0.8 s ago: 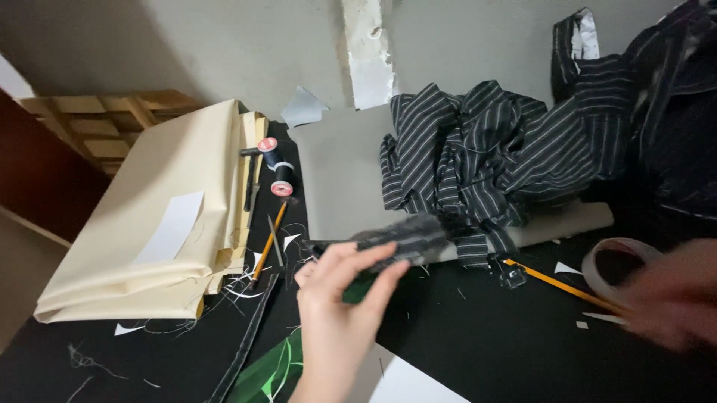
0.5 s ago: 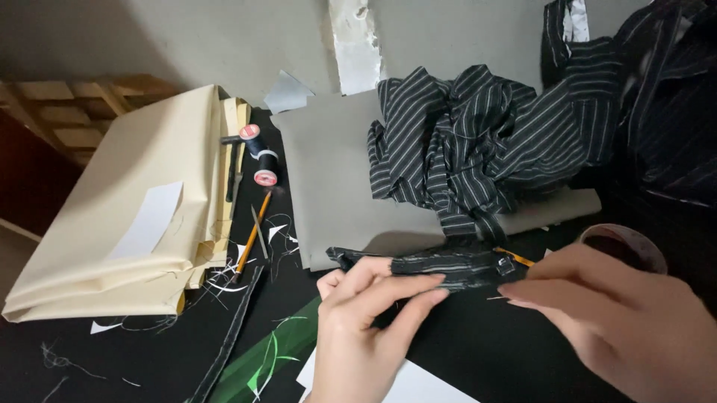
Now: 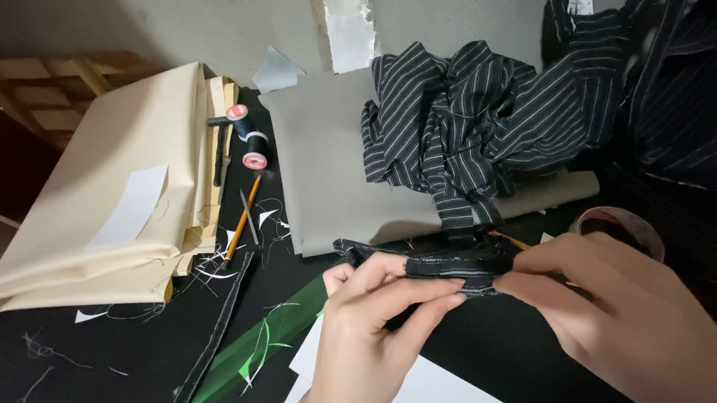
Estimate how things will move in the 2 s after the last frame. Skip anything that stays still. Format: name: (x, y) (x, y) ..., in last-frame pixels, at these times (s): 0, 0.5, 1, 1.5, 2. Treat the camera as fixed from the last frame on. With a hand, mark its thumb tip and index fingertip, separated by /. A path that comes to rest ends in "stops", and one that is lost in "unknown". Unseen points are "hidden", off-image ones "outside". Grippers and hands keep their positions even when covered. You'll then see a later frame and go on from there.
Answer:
dark pinstriped fabric strip: (454, 270) (457, 275) (463, 283) stops
sewing needle: (484, 291) (485, 293) (488, 309) (491, 303) (495, 307)
left hand: (455, 296)/(458, 284) (456, 299)/(462, 288) (456, 303)/(471, 295) (459, 304)/(470, 294) (463, 307)/(475, 299)
right hand: (506, 320)/(498, 279) (521, 317)/(506, 284) (533, 292)/(494, 294) (530, 321)/(503, 290) (541, 295)/(502, 298)

